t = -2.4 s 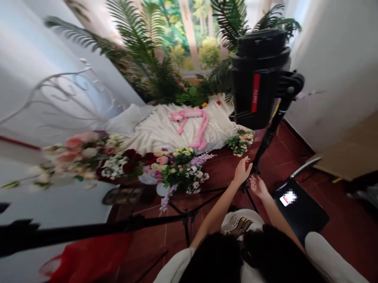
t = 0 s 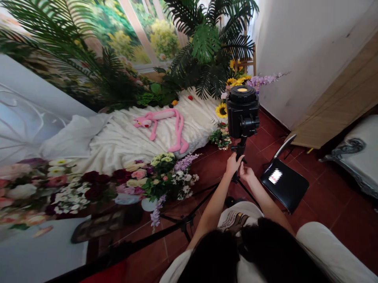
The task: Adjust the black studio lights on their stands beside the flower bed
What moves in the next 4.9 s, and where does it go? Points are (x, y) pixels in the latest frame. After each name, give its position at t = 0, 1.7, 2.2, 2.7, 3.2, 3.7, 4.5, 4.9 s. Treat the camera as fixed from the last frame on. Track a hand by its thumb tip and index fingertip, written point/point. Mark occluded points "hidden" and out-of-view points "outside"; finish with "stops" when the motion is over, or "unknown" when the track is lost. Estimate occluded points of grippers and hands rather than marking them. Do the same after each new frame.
black dome reflector lamp on stand: (115, 253) hidden hidden hidden hidden hidden outside outside
left hand: (243, 156)/(241, 155) (99, 253)/(94, 262) (98, 255)/(96, 263) (100, 254)/(96, 264) (108, 254)/(89, 267) (102, 252)/(96, 263) (152, 232)/(152, 233) (197, 177)/(198, 176)

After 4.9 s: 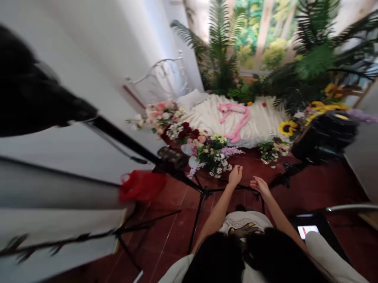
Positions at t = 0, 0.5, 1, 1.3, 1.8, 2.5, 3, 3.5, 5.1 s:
black LED studio light with red stripe on stand: (325, 138) (325, 138) (324, 138) (323, 138) (357, 95) (361, 74) (366, 76) (342, 95) (342, 95)
black dome reflector lamp on stand: (27, 86) (27, 86) (27, 86) (27, 86) (27, 86) (27, 86) (27, 86) (27, 86) outside
left hand: (241, 168)/(241, 168) (284, 179)/(285, 175) (293, 179)/(288, 177) (291, 179)/(288, 176) (293, 179)/(290, 174) (293, 179)/(288, 173) (288, 177)/(288, 173) (236, 162)/(237, 161) (181, 171)/(171, 170)
right hand: (255, 177)/(254, 177) (291, 190)/(284, 189) (290, 186)/(291, 186) (292, 182)/(295, 179) (310, 162)/(317, 156) (293, 186)/(293, 185) (281, 188)/(284, 185) (247, 169)/(248, 167) (183, 167)/(179, 166)

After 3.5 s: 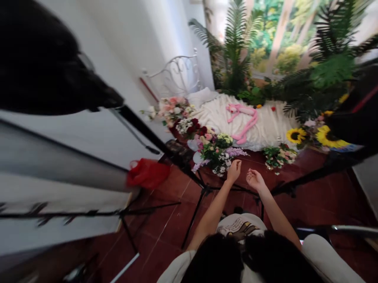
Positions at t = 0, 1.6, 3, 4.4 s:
black dome reflector lamp on stand: (38, 63) (13, 29) outside (197, 165)
left hand: (240, 163)/(241, 162) (186, 165)/(177, 163) (180, 157)/(181, 159) (272, 177)/(275, 173)
right hand: (250, 171)/(251, 170) (188, 161)/(185, 160) (184, 156)/(184, 152) (281, 193)/(278, 192)

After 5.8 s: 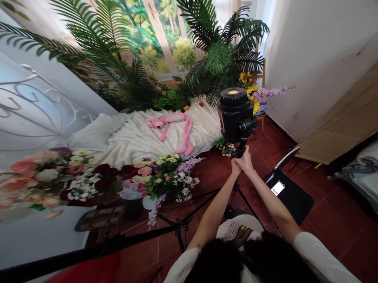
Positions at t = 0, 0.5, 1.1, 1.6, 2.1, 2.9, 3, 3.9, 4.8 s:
black LED studio light with red stripe on stand: (236, 115) (237, 122) (239, 121) (242, 122) stops
left hand: (242, 159)/(241, 160) (247, 158)/(244, 159) (246, 162)/(244, 161) (199, 169)/(200, 168) (133, 226)/(135, 223) (73, 243)/(90, 240) (74, 243)/(90, 239) (111, 236)/(100, 245) (116, 237)/(105, 247)
right hand: (235, 156)/(241, 148) (246, 168)/(249, 164) (241, 174)/(243, 172) (210, 171)/(209, 171) (154, 212)/(152, 213) unknown

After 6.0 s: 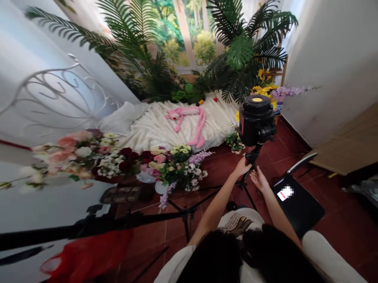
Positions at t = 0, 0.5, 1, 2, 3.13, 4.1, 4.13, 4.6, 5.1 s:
black LED studio light with red stripe on stand: (257, 119) (256, 121) (283, 62) (269, 77) (261, 104) stops
left hand: (250, 165)/(252, 158) (251, 165)/(251, 157) (260, 158)/(258, 159) (259, 157)/(257, 161) (165, 195)/(168, 192) (130, 227)/(122, 232) (130, 227)/(122, 231) (121, 228)/(112, 227) unknown
right hand: (257, 167)/(253, 171) (251, 162)/(254, 159) (254, 137)/(259, 132) (255, 171)/(260, 174) (190, 182)/(189, 183) (130, 209)/(126, 210) (131, 210)/(127, 212) (104, 231)/(101, 227) (104, 211)/(99, 214)

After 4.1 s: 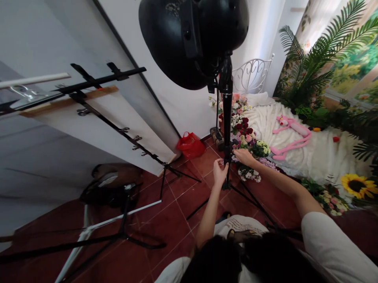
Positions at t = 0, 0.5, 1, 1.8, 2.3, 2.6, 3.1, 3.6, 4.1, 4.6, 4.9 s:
black dome reflector lamp on stand: (193, 38) (189, 28) (194, 11) (242, 159) stops
right hand: (234, 157)/(234, 156) (227, 155)/(226, 151) (236, 147)/(231, 145) (239, 154)/(239, 155) (276, 191)/(274, 191) (308, 229)/(304, 224) (337, 266)/(337, 262) outside (363, 254)/outside (350, 273)/(356, 275) (336, 265)/(339, 264)

